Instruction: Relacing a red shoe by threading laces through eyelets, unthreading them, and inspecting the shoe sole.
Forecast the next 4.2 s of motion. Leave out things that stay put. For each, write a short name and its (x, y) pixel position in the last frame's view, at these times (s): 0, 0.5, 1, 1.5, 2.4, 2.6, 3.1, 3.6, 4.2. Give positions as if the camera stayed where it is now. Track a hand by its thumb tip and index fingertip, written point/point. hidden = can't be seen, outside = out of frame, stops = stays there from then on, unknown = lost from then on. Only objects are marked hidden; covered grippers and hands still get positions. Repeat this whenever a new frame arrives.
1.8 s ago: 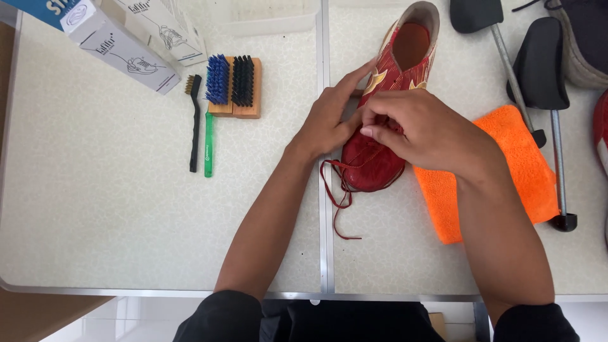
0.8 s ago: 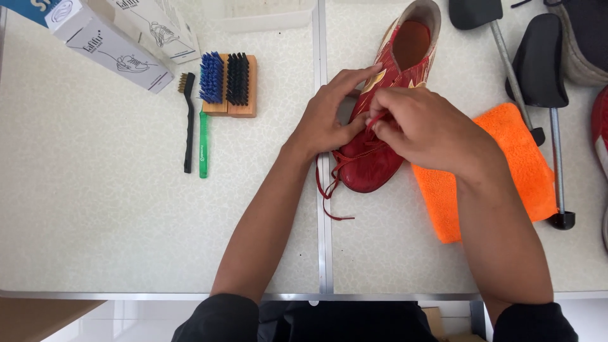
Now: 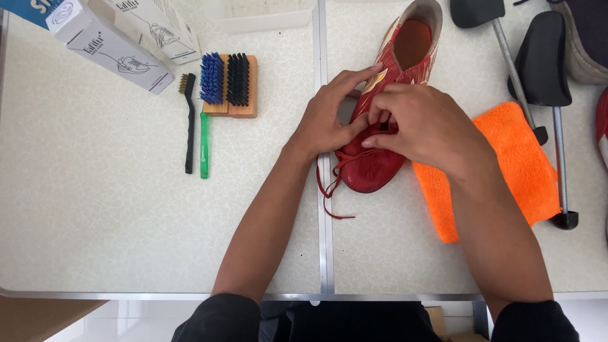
red shoelace: (359, 155) (365, 151) (372, 142) (361, 149) (392, 135) (385, 140) (391, 146) (393, 124) (392, 123)
left hand: (365, 118)/(382, 67) (372, 118)/(382, 67) (372, 113)/(385, 68) (373, 119)/(386, 69) (376, 112)/(385, 69) (389, 123)/(380, 58) (380, 140)/(387, 61) (372, 125)/(374, 78) (368, 124)/(369, 78)
right hand: (365, 145)/(376, 129) (379, 132)/(389, 140) (434, 107)/(428, 106) (377, 133)/(380, 136) (480, 23)/(492, 26) (400, 110)/(411, 103) (392, 136)/(391, 123) (422, 49)/(418, 37) (394, 134)/(389, 140)

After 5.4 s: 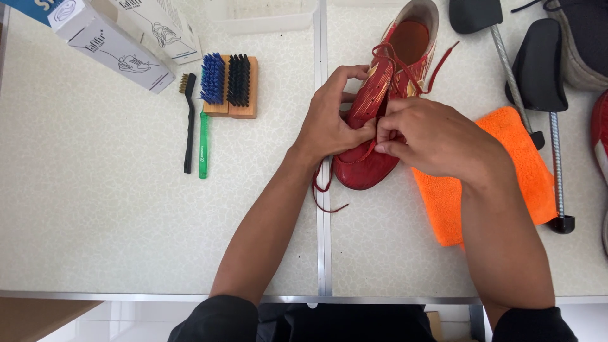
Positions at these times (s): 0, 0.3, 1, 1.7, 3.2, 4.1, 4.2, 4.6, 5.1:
red shoelace: (375, 143) (385, 154) (428, 119) (387, 144) (422, 130) (407, 127) (395, 128) (408, 84) (415, 90)
left hand: (374, 120)/(370, 78) (375, 121)/(370, 77) (376, 126)/(369, 74) (374, 126)/(365, 73) (383, 108)/(377, 60) (399, 102)/(415, 88) (387, 90)/(401, 72) (371, 156)/(388, 91) (372, 162)/(389, 91)
right hand: (382, 148)/(384, 154) (401, 169)/(413, 180) (547, 107)/(547, 108) (400, 150)/(401, 147) (453, 102)/(450, 106) (385, 145)/(409, 151) (392, 137)/(402, 133) (375, 137)/(384, 144) (378, 132)/(379, 142)

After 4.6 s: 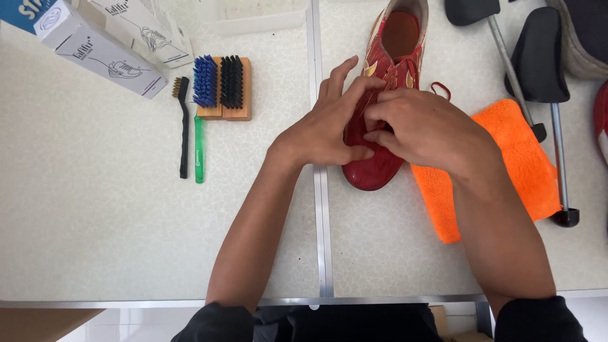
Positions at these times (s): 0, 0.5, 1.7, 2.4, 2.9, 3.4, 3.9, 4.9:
red sneaker with gold logo: (388, 93) (386, 92) (384, 74) (365, 64) (356, 69) (334, 71) stops
red shoelace: (404, 81) (412, 87) (440, 90) (401, 90) (391, 103) (368, 119) (352, 116) (360, 122)
left hand: (368, 156)/(384, 89) (370, 161)/(386, 89) (373, 120)/(338, 70) (333, 129)/(338, 92) (339, 144)/(330, 64) (323, 127)/(320, 88) (299, 102)/(317, 85) (299, 112)/(324, 87)
right hand: (372, 136)/(382, 143) (375, 131)/(376, 141) (362, 99)/(366, 103) (352, 120)/(353, 123) (349, 133)/(343, 142) (327, 182)/(326, 184) (337, 123)/(350, 120) (357, 137)/(370, 118)

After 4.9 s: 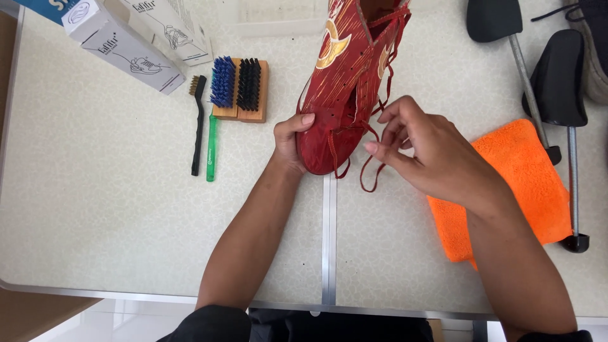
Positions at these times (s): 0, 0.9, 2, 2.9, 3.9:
red sneaker with gold logo: (347, 78) (346, 78) (343, 107) (349, 121) (327, 109)
red shoelace: (372, 133) (362, 129) (385, 122) (433, 120) (433, 120)
left hand: (312, 119)/(338, 95) (319, 117)/(338, 96) (310, 126)/(356, 104) (318, 128)/(359, 116) (308, 108)/(333, 100)
right hand: (368, 148)/(382, 130) (343, 141)/(359, 140) (381, 111)/(385, 116) (373, 144)/(375, 118) (404, 193)/(406, 193)

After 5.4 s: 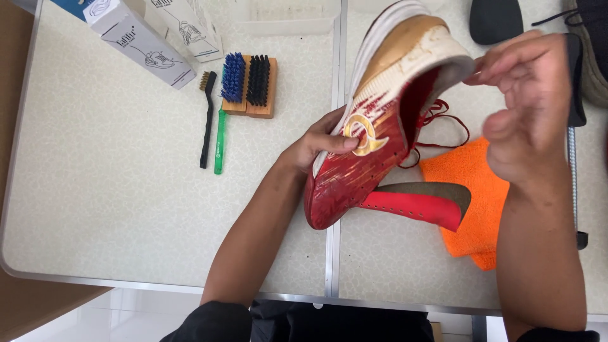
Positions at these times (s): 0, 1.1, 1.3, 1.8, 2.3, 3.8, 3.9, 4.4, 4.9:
red sneaker with gold logo: (380, 119) (369, 142) (365, 141) (363, 138) (380, 157) (360, 170) (361, 170) (369, 165) (369, 158)
left hand: (354, 147)/(380, 117) (350, 147)/(335, 76) (341, 133)/(321, 104) (320, 144)/(329, 118) (354, 164)/(362, 146) (317, 129)/(350, 145) (311, 122)/(352, 143) (343, 121)/(360, 140) (332, 122)/(339, 123)
right hand: (500, 125)/(499, 67) (359, 174)/(389, 103) (364, 136)/(386, 86) (413, 135)/(400, 90) (418, 146)/(405, 111) (380, 142)/(378, 110) (384, 147)/(380, 118) (378, 152)/(383, 123) (383, 133)/(389, 139)

